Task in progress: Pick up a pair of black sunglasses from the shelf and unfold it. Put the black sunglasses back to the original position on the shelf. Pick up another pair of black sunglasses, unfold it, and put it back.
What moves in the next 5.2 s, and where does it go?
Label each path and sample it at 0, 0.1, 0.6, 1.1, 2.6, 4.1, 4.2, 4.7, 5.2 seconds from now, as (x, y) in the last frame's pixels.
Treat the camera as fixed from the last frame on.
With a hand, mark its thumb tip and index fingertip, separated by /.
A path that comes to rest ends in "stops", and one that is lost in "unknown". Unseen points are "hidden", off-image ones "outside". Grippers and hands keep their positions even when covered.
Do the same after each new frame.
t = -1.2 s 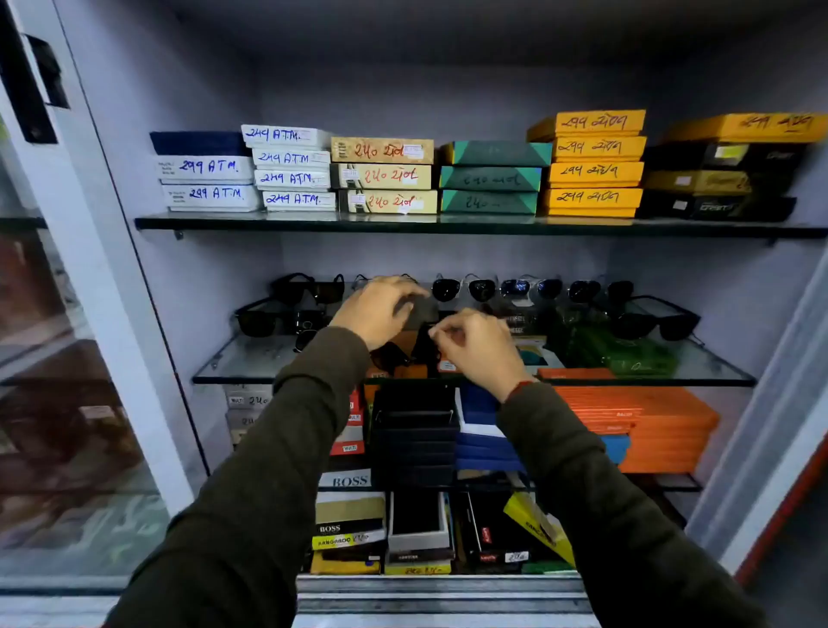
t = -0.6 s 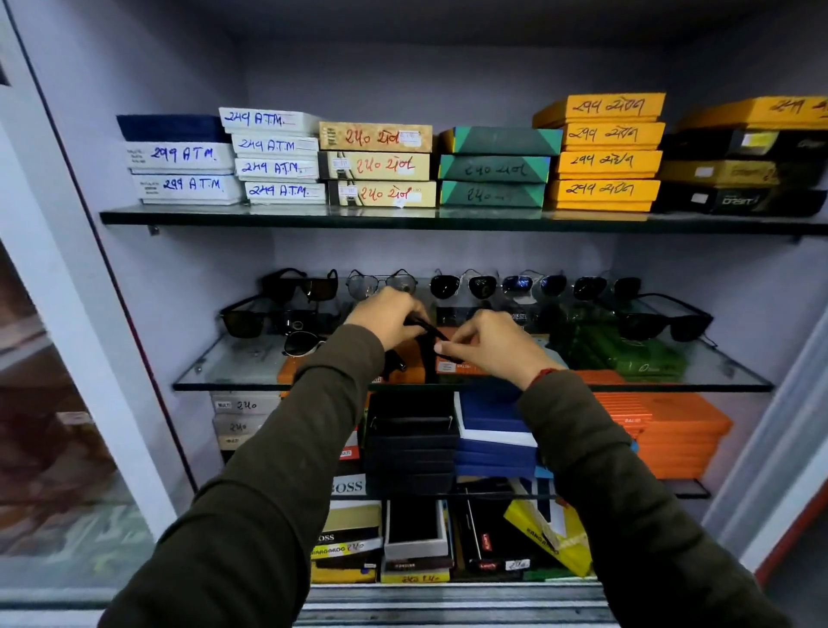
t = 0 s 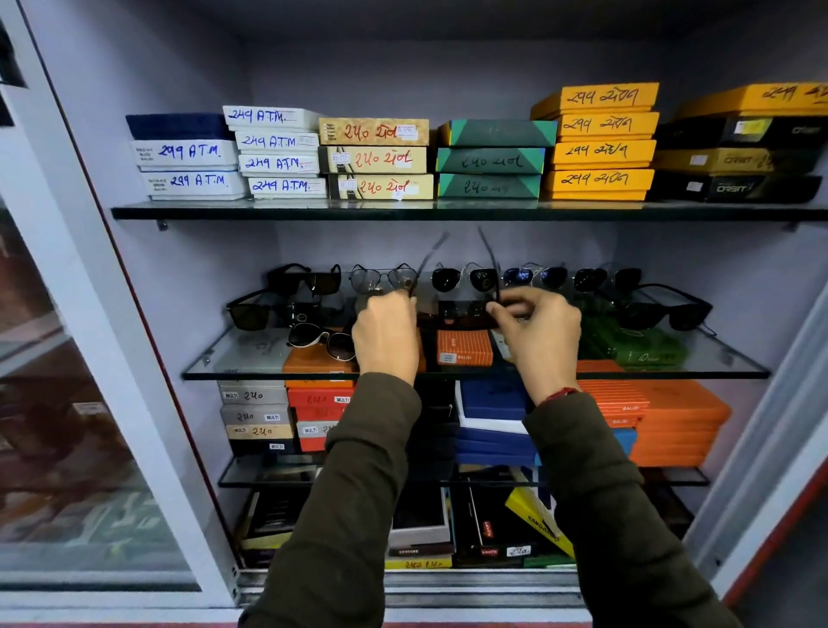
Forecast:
black sunglasses: (455, 315) (458, 315) (526, 307) (551, 314) (532, 312) stops
black sunglasses: (388, 347) (388, 347) (388, 347) (388, 347) (385, 329) (460, 309) (463, 312) (472, 313) (471, 312)
left hand: (410, 296)/(400, 302) (407, 292)/(401, 301) (485, 304)/(479, 295) (512, 310)/(509, 306) (374, 291)/(361, 292) (416, 300)/(414, 296) (419, 307)/(418, 297) (436, 312)/(434, 303) (375, 301)/(375, 290)
right hand: (492, 304)/(500, 293) (499, 308)/(508, 299) (582, 308)/(580, 303) (602, 308)/(595, 302) (403, 342)/(408, 333) (509, 304)/(507, 293) (511, 315)/(508, 297) (518, 310)/(514, 303) (441, 326)/(445, 318)

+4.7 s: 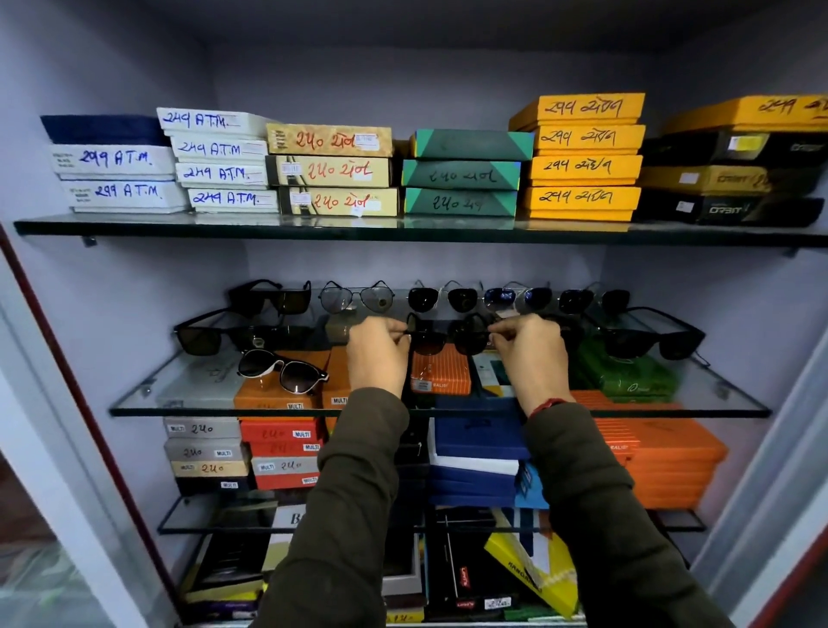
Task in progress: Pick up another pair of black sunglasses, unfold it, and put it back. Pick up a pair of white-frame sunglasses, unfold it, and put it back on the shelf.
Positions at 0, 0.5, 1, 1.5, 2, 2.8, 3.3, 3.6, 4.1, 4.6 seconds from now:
white-frame sunglasses: (281, 370) (281, 370) (288, 371) (325, 346) (348, 350) (340, 346) (347, 340) stops
left hand: (406, 338)/(404, 327) (332, 328)/(334, 314) (257, 345)/(248, 346) (287, 337)/(282, 321) (304, 345)/(306, 332) (294, 342)/(293, 334) (330, 322)/(329, 296) (365, 349)/(367, 318) (407, 343)/(402, 307) (460, 359)/(450, 321)
right hand: (496, 336)/(492, 328) (408, 355)/(414, 345) (308, 384)/(311, 366) (365, 355)/(363, 345) (404, 325)/(406, 325) (393, 342)/(394, 337) (416, 327)/(428, 303) (431, 350)/(434, 319) (515, 349)/(524, 315) (527, 356)/(530, 318)

